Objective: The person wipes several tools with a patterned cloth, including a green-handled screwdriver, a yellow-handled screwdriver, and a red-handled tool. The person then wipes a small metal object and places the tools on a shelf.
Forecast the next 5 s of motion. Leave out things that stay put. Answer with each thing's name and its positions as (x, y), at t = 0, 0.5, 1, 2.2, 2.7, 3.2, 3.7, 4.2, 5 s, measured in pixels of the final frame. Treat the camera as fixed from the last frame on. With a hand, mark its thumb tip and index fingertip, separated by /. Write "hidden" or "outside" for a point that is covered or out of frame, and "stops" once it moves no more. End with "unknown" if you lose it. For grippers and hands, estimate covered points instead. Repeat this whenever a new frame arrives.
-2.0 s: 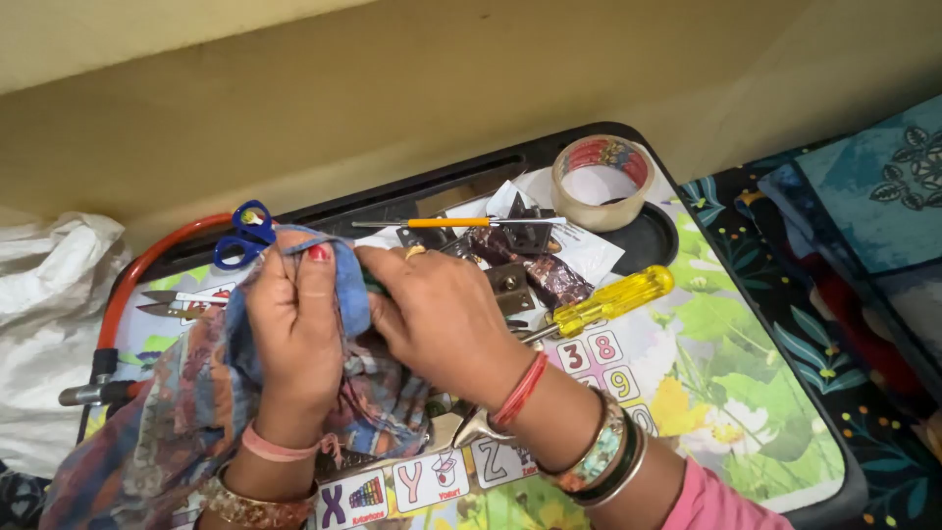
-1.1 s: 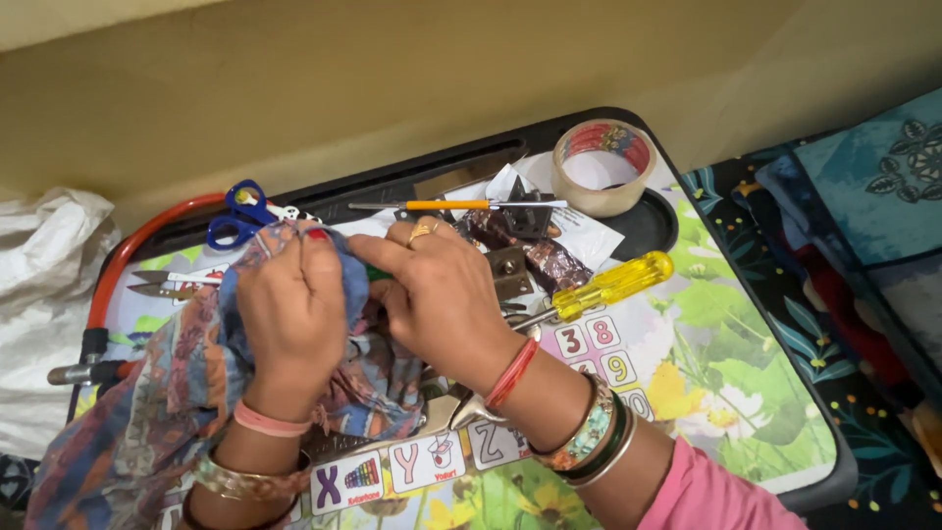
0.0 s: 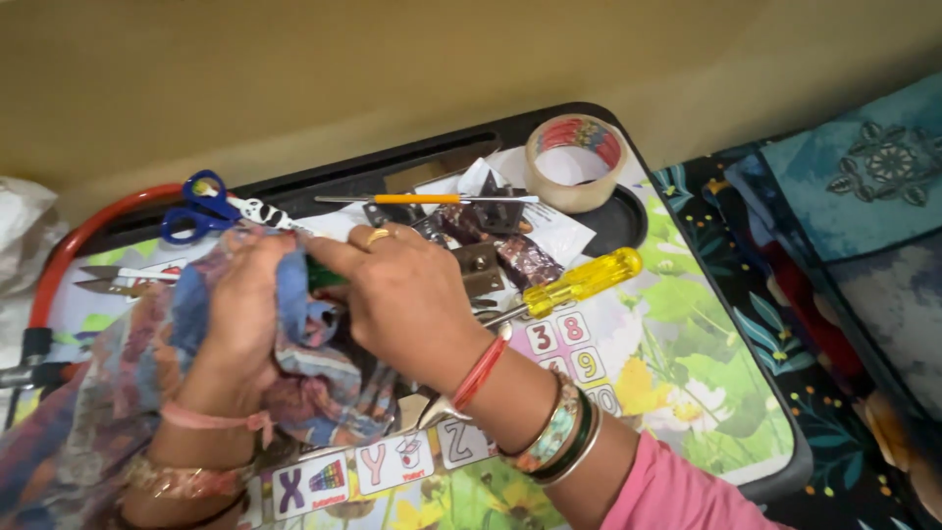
patterned blue and pink cloth: (184, 346) (177, 357) (173, 357) (162, 346) (171, 356) (181, 351) (161, 362) (166, 363) (169, 359)
green screwdriver handle: (322, 274) (345, 283) (340, 274) (344, 216) (323, 206) (303, 197) (283, 230) (287, 199) (295, 206)
left hand: (275, 242)/(292, 246) (290, 232)/(298, 271) (277, 228)/(292, 264) (220, 210)/(269, 213) (258, 207)/(308, 237) (319, 231)/(324, 215) (224, 210)/(284, 214) (280, 206)/(301, 218) (280, 211)/(304, 228)
right hand: (344, 283)/(305, 238) (350, 296)/(320, 249) (338, 296)/(326, 258) (359, 242)/(328, 208) (309, 304)/(288, 269) (333, 266)/(308, 225) (323, 282)/(291, 243) (316, 280)/(291, 243) (341, 256)/(319, 274)

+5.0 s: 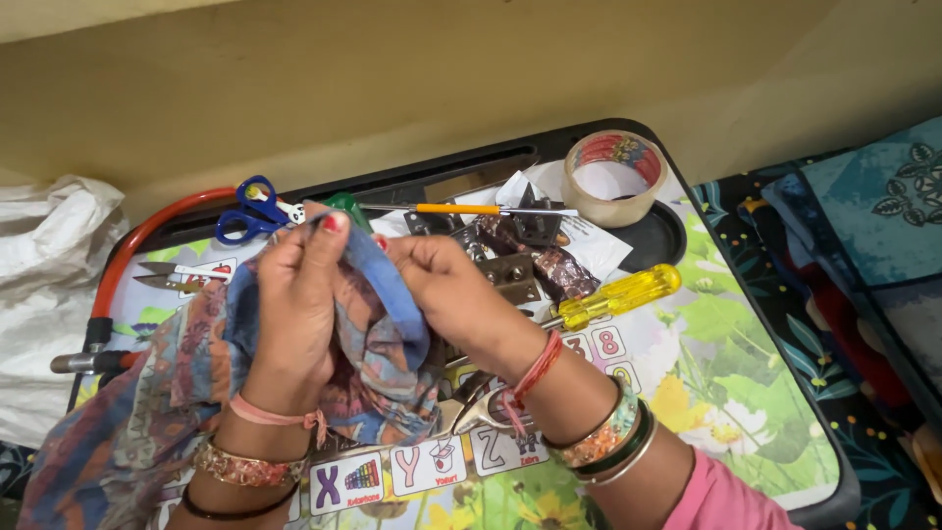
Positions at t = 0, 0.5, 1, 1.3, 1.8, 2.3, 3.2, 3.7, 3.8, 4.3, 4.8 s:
patterned blue and pink cloth: (228, 353) (217, 351) (209, 354) (219, 353) (231, 342) (234, 343) (225, 352) (254, 355) (281, 344) (307, 358) (250, 370)
green screwdriver handle: (349, 213) (354, 212) (359, 210) (362, 207) (367, 203) (372, 207) (413, 225) (425, 188) (462, 167) (618, 151) (656, 158)
screwdriver shaft with yellow-orange sleeve: (458, 209) (458, 209) (458, 209) (458, 209) (458, 209) (458, 209) (458, 209) (458, 209) (458, 209) (458, 209) (501, 220)
left hand: (336, 218)/(355, 235) (331, 212)/(347, 214) (360, 237)/(353, 221) (312, 210)/(345, 240) (374, 234)/(374, 204) (369, 245)/(382, 224) (366, 237)/(361, 255) (283, 218)/(291, 248) (252, 224)/(227, 220) (290, 224)/(254, 191) (479, 223)/(494, 213)
right hand: (388, 263)/(367, 279) (368, 274)/(348, 289) (389, 263)/(367, 275) (359, 300)/(342, 310) (412, 240)/(386, 253) (399, 251)/(370, 251) (406, 228)/(406, 229) (444, 192)/(440, 180) (477, 175)/(478, 157) (637, 126)/(629, 117) (700, 124)/(667, 120)

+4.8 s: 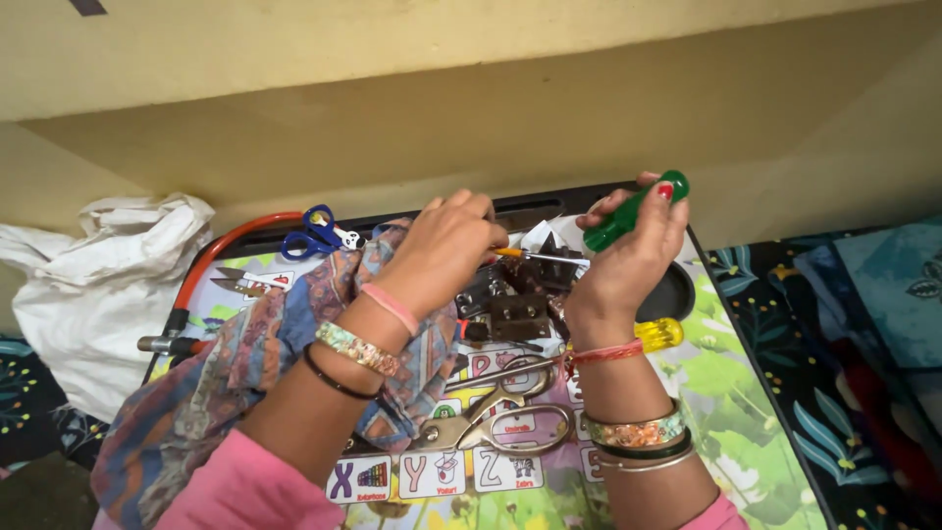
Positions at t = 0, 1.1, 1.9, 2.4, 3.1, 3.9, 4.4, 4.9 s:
green screwdriver handle: (634, 211) (542, 208) (492, 225) (488, 235) (479, 231) (454, 247) (450, 249) (460, 253)
screwdriver shaft with yellow-orange sleeve: (500, 250) (351, 237) (322, 242) (317, 239) (323, 233) (335, 237) (335, 238) (365, 252)
left hand: (487, 255)/(501, 248) (348, 250)/(350, 231) (316, 235)/(317, 235) (313, 235)/(312, 234) (320, 230)/(317, 229) (339, 234)/(345, 231) (335, 234)/(343, 231) (378, 261)/(382, 244)
right hand: (668, 185)/(645, 181) (581, 194)/(560, 196) (521, 219)/(514, 211) (517, 227)/(507, 214) (500, 235)/(504, 212) (467, 245)/(473, 230) (454, 263)/(446, 235) (465, 266)/(449, 240)

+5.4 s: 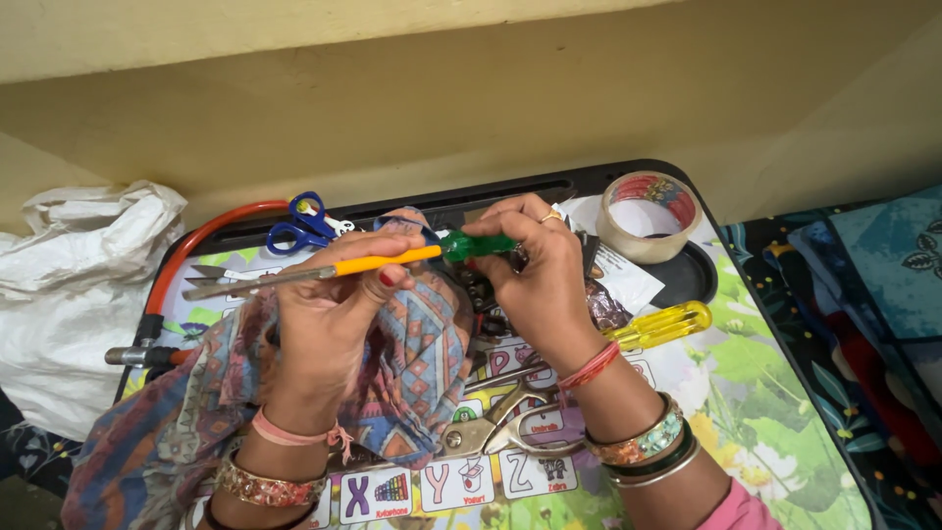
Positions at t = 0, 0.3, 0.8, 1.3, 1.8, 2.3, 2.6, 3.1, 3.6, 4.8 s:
patterned blue and pink cloth: (280, 361) (280, 361) (280, 361) (280, 361) (280, 361) (280, 361) (280, 361) (280, 361) (280, 361) (319, 350)
green screwdriver handle: (478, 246) (458, 251) (451, 262) (444, 265) (446, 268) (440, 288) (420, 291) (437, 297) (434, 300) (435, 290)
screwdriver shaft with yellow-orange sleeve: (386, 261) (351, 247) (344, 250) (329, 246) (331, 245) (346, 240) (347, 233) (371, 251) (375, 252) (357, 231)
left hand: (397, 270)/(397, 245) (363, 247)/(366, 231) (354, 247)/(356, 236) (342, 240)/(342, 236) (345, 240)/(344, 237) (360, 232)/(361, 231) (329, 230)/(346, 229) (352, 238)/(374, 244) (363, 235)/(385, 249) (370, 257)/(376, 245)
right hand: (476, 259)/(469, 229) (465, 264)/(452, 238) (453, 277)/(440, 251) (448, 280)/(434, 247) (450, 277)/(432, 249) (433, 299)/(426, 267) (404, 294)/(400, 280) (403, 292)/(387, 295) (406, 292)/(400, 288) (421, 303)/(422, 256)

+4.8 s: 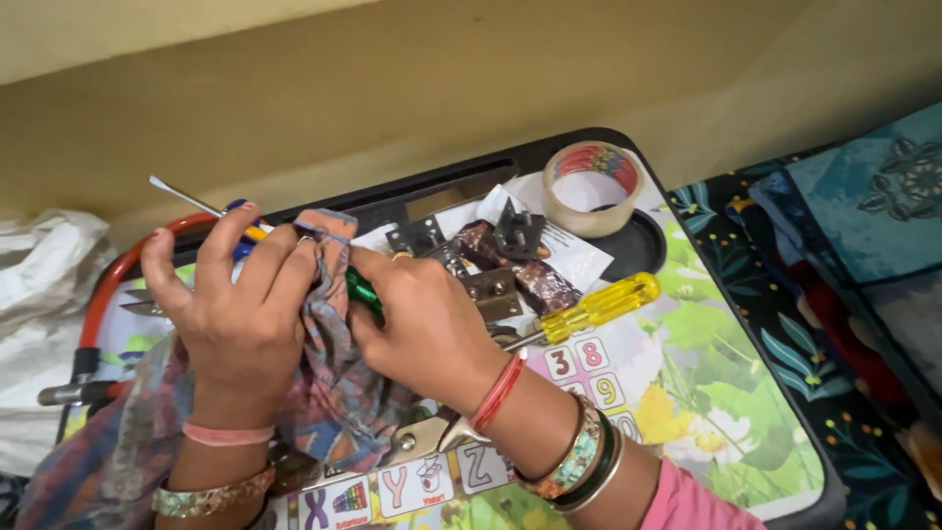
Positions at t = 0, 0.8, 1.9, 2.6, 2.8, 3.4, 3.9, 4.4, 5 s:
patterned blue and pink cloth: (243, 368) (230, 364) (175, 401) (59, 468) (106, 470) hidden hidden hidden hidden
green screwdriver handle: (364, 291) (351, 303) hidden (363, 319) (354, 321) (220, 380) hidden hidden hidden
screwdriver shaft with yellow-orange sleeve: (265, 237) (294, 264) (289, 209) (286, 297) (268, 295) outside hidden hidden hidden
left hand: (290, 262)/(296, 248) (276, 261)/(298, 257) (356, 315)/(356, 319) (212, 245)/(263, 260) (228, 246)/(248, 257) outside outside outside unknown
right hand: (348, 307)/(345, 256) (349, 315)/(343, 269) (359, 247)/(379, 289) (337, 301)/(362, 302) (342, 307)/(376, 308) (216, 338)/(283, 292) unknown

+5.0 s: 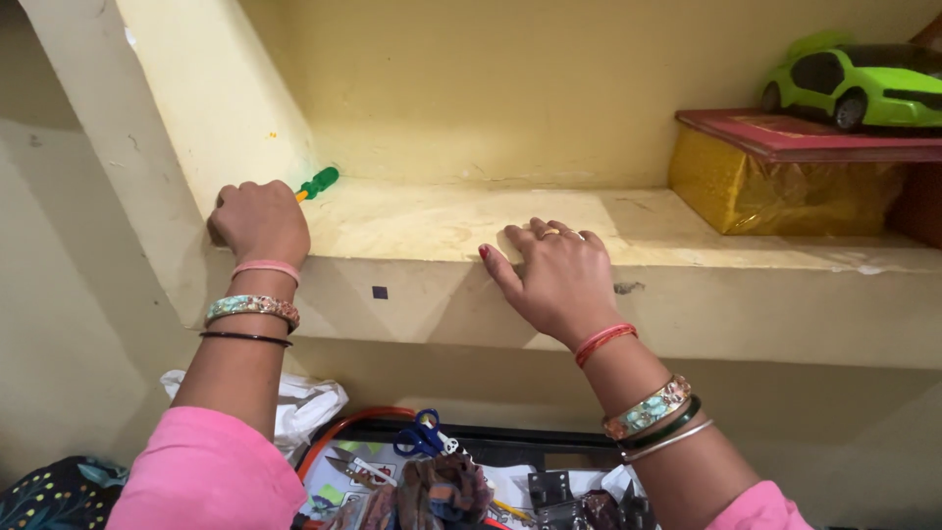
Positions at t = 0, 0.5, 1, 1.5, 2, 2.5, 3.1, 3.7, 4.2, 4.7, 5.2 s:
patterned blue and pink cloth: (419, 501) (419, 501) (419, 501) (419, 501) (392, 406) (338, 455) (333, 497) (373, 478) stops
red-handled screwdriver: (497, 480) (497, 480) (497, 480) (497, 480) (497, 480) (497, 480) (500, 439) (518, 439) (517, 425) (525, 427) (525, 433)
left hand: (281, 214)/(273, 215) (302, 205)/(266, 204) (340, 306)/(321, 279) (424, 376)/(412, 372) (441, 396)/(431, 383) (293, 401)/(317, 409) (329, 427)/(340, 439) (464, 432)/(471, 447) (484, 438)/(478, 423) (495, 448)/(491, 437) (489, 446)/(489, 433)
right hand: (488, 253)/(513, 235) (483, 252)/(509, 236) (483, 264)/(506, 251) (502, 366)/(503, 327) (508, 409)/(504, 393) (504, 450)/(502, 439) (501, 435)/(505, 428) (532, 438)/(522, 432) (510, 437)/(516, 428) (511, 441)/(510, 432) (516, 438)/(518, 427)

